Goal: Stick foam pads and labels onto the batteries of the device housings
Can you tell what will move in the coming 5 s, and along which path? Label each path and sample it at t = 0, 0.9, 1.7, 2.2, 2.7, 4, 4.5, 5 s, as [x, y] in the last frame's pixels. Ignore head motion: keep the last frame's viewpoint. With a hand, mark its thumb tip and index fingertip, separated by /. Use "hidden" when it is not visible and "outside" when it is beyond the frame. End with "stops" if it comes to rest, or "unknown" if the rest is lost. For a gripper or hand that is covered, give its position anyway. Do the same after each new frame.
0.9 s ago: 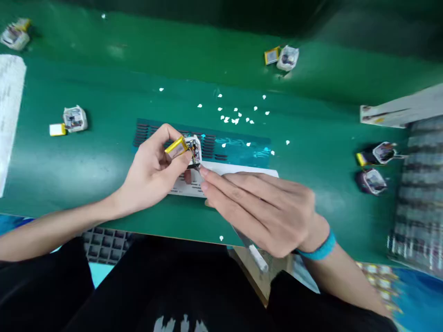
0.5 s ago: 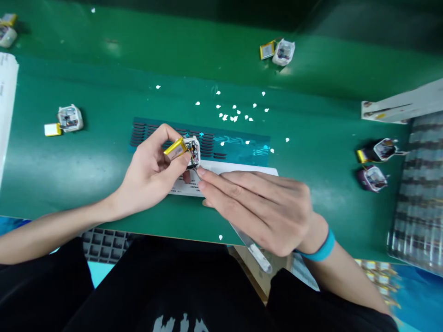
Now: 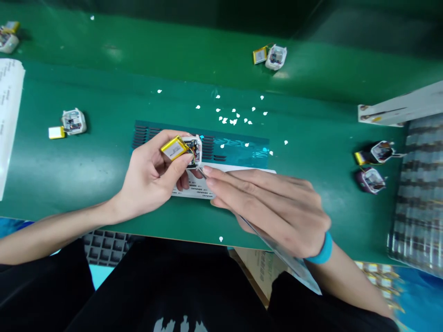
white device housing with yellow battery: [192, 151] [138, 43] [69, 42] stops
white device housing with yellow battery: [276, 57] [276, 57] [252, 59] [196, 170] [192, 170] [193, 179] [196, 182] [194, 177]
metal tweezers: [256, 229] [238, 188] [244, 189] [232, 200] [243, 181] [233, 206] [235, 204] [258, 164]
left hand: [201, 157]/[192, 145] [153, 20]/outside [251, 50]/[231, 55] [207, 170]/[196, 159] [198, 170]/[202, 163] [200, 181]/[208, 176] [206, 181]/[206, 178] [204, 177]/[205, 171]
right hand: [217, 198]/[207, 188] [232, 165]/[225, 154] [231, 173]/[222, 158] [208, 179]/[207, 166] [206, 177]/[208, 162] [221, 186]/[210, 175] [224, 180]/[209, 171] [259, 145]/[241, 104]

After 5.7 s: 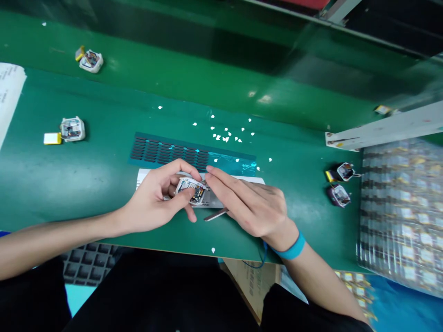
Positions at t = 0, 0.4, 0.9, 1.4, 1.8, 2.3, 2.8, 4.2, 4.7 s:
white device housing with yellow battery: [193, 191] [191, 190] [191, 194] [194, 197] [189, 189] [190, 185] [193, 187] [202, 202] [199, 197]
metal tweezers: [223, 212] [218, 217] [225, 214] [237, 185] [247, 162] [241, 164] [263, 151] [244, 160] [286, 154]
small white label: hidden hidden hidden hidden hidden hidden [217, 173] [218, 185] [220, 168]
left hand: [200, 192]/[199, 182] [199, 192]/[196, 182] [196, 191]/[189, 194] [202, 199]/[206, 193] [196, 187]/[202, 187] [194, 184]/[201, 182] [197, 185]/[205, 184] [200, 199]/[213, 196] [199, 192]/[216, 196]
right hand: [222, 193]/[202, 178] [217, 199]/[200, 182] [212, 193]/[196, 184] [227, 175]/[216, 196] [240, 151]/[228, 176] [227, 160]/[225, 178] [257, 139]/[242, 157] [230, 156]/[228, 177] [279, 138]/[255, 158]

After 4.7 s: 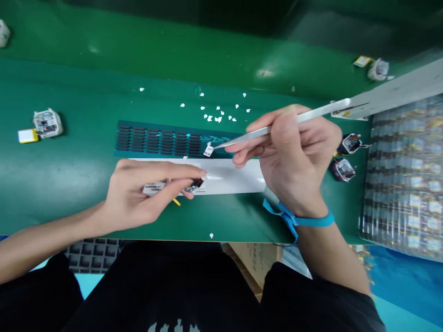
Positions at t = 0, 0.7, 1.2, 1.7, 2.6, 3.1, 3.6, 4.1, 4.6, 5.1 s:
white device housing with yellow battery: [188, 184] [191, 179] [190, 179] [189, 175] [199, 179] [199, 180] hidden [144, 142] [145, 145] [150, 144]
metal tweezers: [280, 125] [246, 148] [244, 148] [290, 146] [247, 145] [270, 152] [260, 182] [220, 206] [214, 206] [206, 211]
small white label: [208, 150] [187, 175] [186, 176] hidden hidden hidden hidden hidden hidden hidden
black foam pad strip: hidden hidden hidden hidden [217, 156] [215, 142] [200, 132] [176, 158] [174, 161] hidden
left hand: [188, 180]/[206, 182] [198, 197]/[210, 168] [197, 197]/[211, 167] [186, 176]/[201, 166] [190, 174]/[197, 175] [193, 175]/[199, 179] [179, 147]/[183, 154] [176, 145]/[158, 154] [178, 150]/[160, 159] [176, 150]/[162, 157]
right hand: [272, 107]/[246, 135] [229, 140]/[218, 160] [228, 142]/[215, 159] [259, 138]/[236, 153] [226, 153]/[222, 166] [232, 152]/[221, 152] [224, 171]/[214, 161] [197, 193]/[190, 195] [195, 194]/[185, 190] [190, 198]/[184, 186]

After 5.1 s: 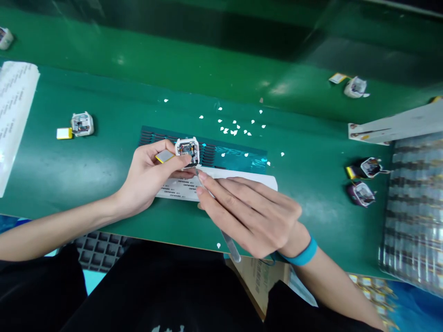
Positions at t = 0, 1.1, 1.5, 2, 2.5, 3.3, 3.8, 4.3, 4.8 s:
white device housing with yellow battery: [187, 152] [147, 84] [94, 45] stops
white device housing with yellow battery: [82, 125] [82, 125] [79, 123] [172, 132] [201, 173] [200, 181] stops
metal tweezers: [219, 219] [228, 215] [230, 225] [240, 203] [238, 205] [212, 214] [225, 203] [209, 213] [231, 196]
left hand: [195, 157]/[181, 163] [164, 94]/[149, 79] [87, 125]/[78, 104] [179, 131]/[176, 118] [209, 179]/[206, 164] [201, 184]/[204, 180] [199, 181]/[202, 176] [196, 187]/[209, 184] [202, 178]/[203, 177]
right hand: [204, 204]/[199, 192] [211, 200]/[206, 190] [213, 206]/[206, 195] [237, 182]/[216, 177] [218, 180]/[212, 170] [216, 190]/[202, 192] [221, 183]/[207, 183] [214, 190]/[207, 189] [230, 181]/[220, 189]

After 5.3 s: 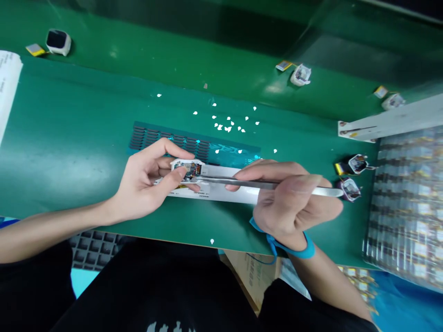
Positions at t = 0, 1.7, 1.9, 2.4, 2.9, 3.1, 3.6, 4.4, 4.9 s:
white device housing with yellow battery: [187, 171] [182, 174] [182, 178] [193, 184] [188, 187] [189, 184] [189, 180] [192, 186] [199, 194]
metal tweezers: [267, 185] [257, 208] [221, 211] [237, 191] [232, 208] [243, 189] [224, 207] [240, 190] [279, 165]
left hand: [197, 171]/[190, 163] [200, 169]/[184, 168] [194, 172]/[186, 173] [198, 183]/[206, 182] [196, 184]/[205, 184] [196, 182]/[202, 175] [195, 181]/[189, 171] [198, 188]/[198, 181] [198, 196]/[207, 192]
right hand: [274, 178]/[217, 177] [229, 188]/[213, 191] [191, 193]/[194, 185] [208, 178]/[208, 179] [213, 184]/[204, 178] [230, 167]/[217, 155] [220, 187]/[203, 170] [202, 182]/[200, 182] [299, 136]/[244, 167]

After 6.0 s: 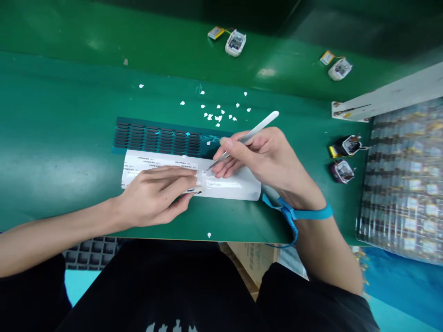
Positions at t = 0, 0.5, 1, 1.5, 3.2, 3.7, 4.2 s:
white device housing with yellow battery: [193, 189] [192, 187] [192, 187] [193, 188] [193, 187] [170, 163] [177, 155]
metal tweezers: [242, 142] [247, 152] [242, 156] [240, 154] [240, 160] [273, 175] [230, 225]
small white label: [201, 174] [189, 184] [187, 184] [186, 185] hidden hidden hidden
black foam pad strip: hidden hidden hidden hidden [206, 156] [215, 123] [186, 162]
left hand: [189, 189]/[198, 186] [197, 202]/[214, 180] [197, 203]/[216, 176] [197, 204]/[216, 177] [187, 181]/[192, 182] [172, 171]/[182, 176] [187, 155]/[177, 166]
right hand: [215, 142]/[217, 162] [218, 153]/[214, 171] [210, 161]/[209, 178] [208, 158]/[208, 176] [213, 162]/[206, 166] [232, 151]/[213, 153] [198, 194]/[188, 195]

